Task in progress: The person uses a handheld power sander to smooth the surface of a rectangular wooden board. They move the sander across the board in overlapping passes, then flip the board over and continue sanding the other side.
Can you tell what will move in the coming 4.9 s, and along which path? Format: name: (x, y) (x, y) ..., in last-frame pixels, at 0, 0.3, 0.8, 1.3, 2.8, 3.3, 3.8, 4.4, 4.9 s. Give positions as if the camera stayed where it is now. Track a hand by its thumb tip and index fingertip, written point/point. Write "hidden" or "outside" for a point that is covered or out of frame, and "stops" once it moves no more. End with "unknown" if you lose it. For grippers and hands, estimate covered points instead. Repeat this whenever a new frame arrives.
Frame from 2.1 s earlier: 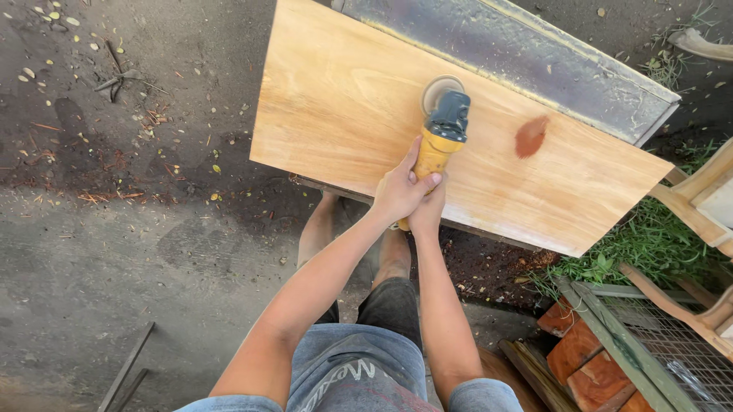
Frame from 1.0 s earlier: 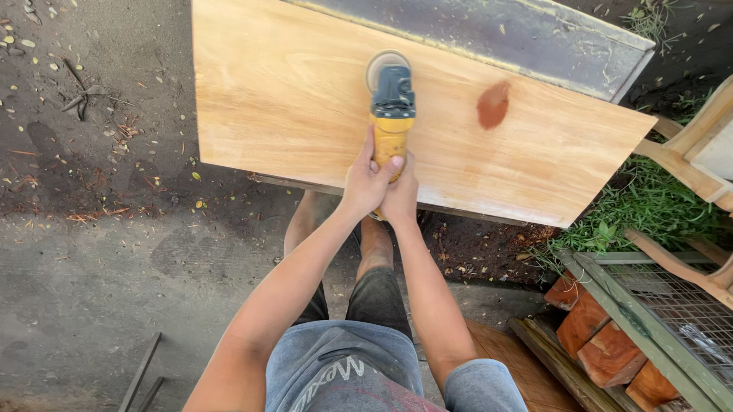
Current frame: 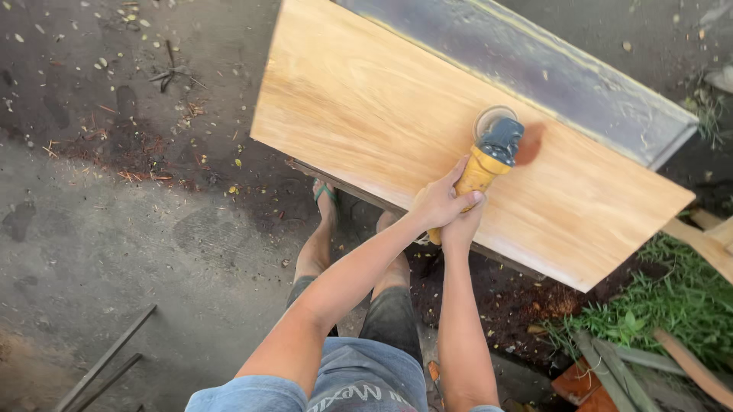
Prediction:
yellow and dark gray power sander: (486, 166) (394, 134) (257, 86) (286, 103) (441, 176) (295, 96) (340, 130) (450, 175) (311, 97)
left hand: (480, 196)/(462, 154) (390, 163)/(370, 127) (265, 118)/(250, 97) (284, 124)/(263, 94) (428, 205)/(417, 163) (303, 125)/(282, 99) (343, 158)/(322, 130) (440, 201)/(427, 161) (320, 123)/(302, 96)
right hand: (449, 191)/(461, 187) (371, 171)/(385, 163) (255, 133)/(277, 113) (277, 142)/(294, 124) (410, 200)/(420, 193) (282, 139)/(301, 120) (320, 169)/(344, 153) (417, 200)/(429, 195) (301, 135)/(322, 117)

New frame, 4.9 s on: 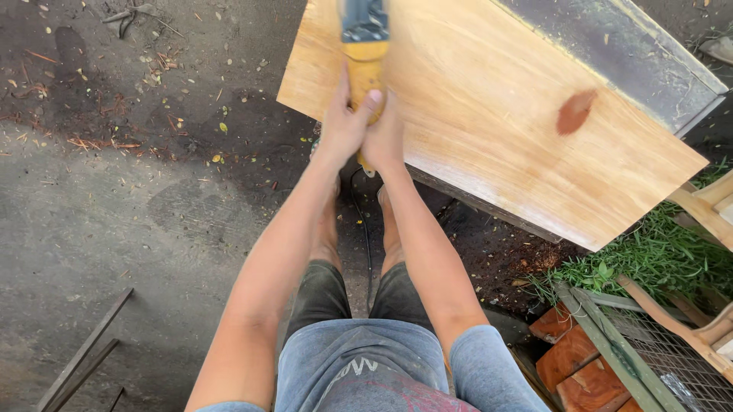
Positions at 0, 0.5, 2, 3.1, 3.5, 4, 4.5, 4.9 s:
yellow and dark gray power sander: (365, 56) (386, 64) (387, 53) (499, 90) (524, 127) (549, 117) (391, 26) (313, 7)
left hand: (379, 89)/(349, 54) (392, 106)/(360, 69) (400, 87)/(369, 51) (508, 125)/(474, 88) (524, 159)/(498, 118) (539, 151)/(518, 105) (399, 66)/(366, 30) (334, 25)/outside
right hand: (352, 103)/(375, 81) (361, 114)/(385, 99) (364, 99)/(393, 81) (471, 131)/(489, 118) (491, 155)/(505, 149) (507, 144)/(510, 137) (372, 77)/(390, 67) (314, 44)/(343, 17)

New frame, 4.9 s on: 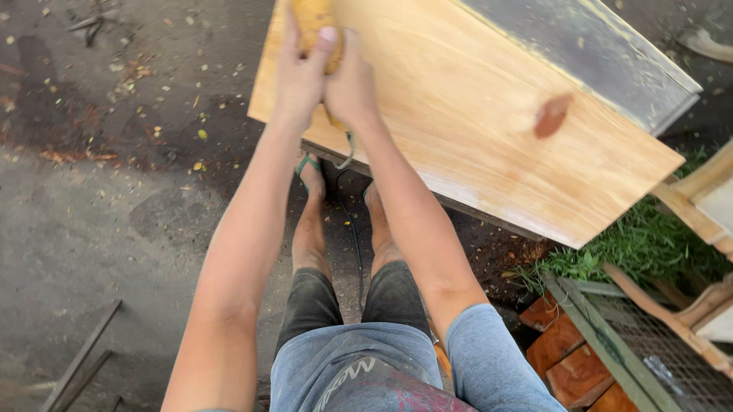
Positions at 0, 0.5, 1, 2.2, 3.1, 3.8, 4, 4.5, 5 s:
yellow and dark gray power sander: (313, 16) (502, 105) (422, 120) (354, 165) (429, 180) (469, 194) (417, 180) (331, 160) (436, 192)
left hand: (336, 36)/(307, 5) (496, 143)/(468, 98) (426, 154)/(393, 117) (357, 197)/(332, 168) (436, 206)/(412, 172) (471, 223)/(451, 186) (425, 207)/(399, 174) (343, 187)/(320, 156) (442, 219)/(416, 184)
right hand: (313, 54)/(343, 25) (466, 139)/(474, 125) (400, 156)/(414, 145) (333, 198)/(352, 181) (405, 208)/(427, 193) (439, 216)/(452, 207) (399, 208)/(414, 191) (319, 197)/(342, 174) (413, 219)/(433, 202)

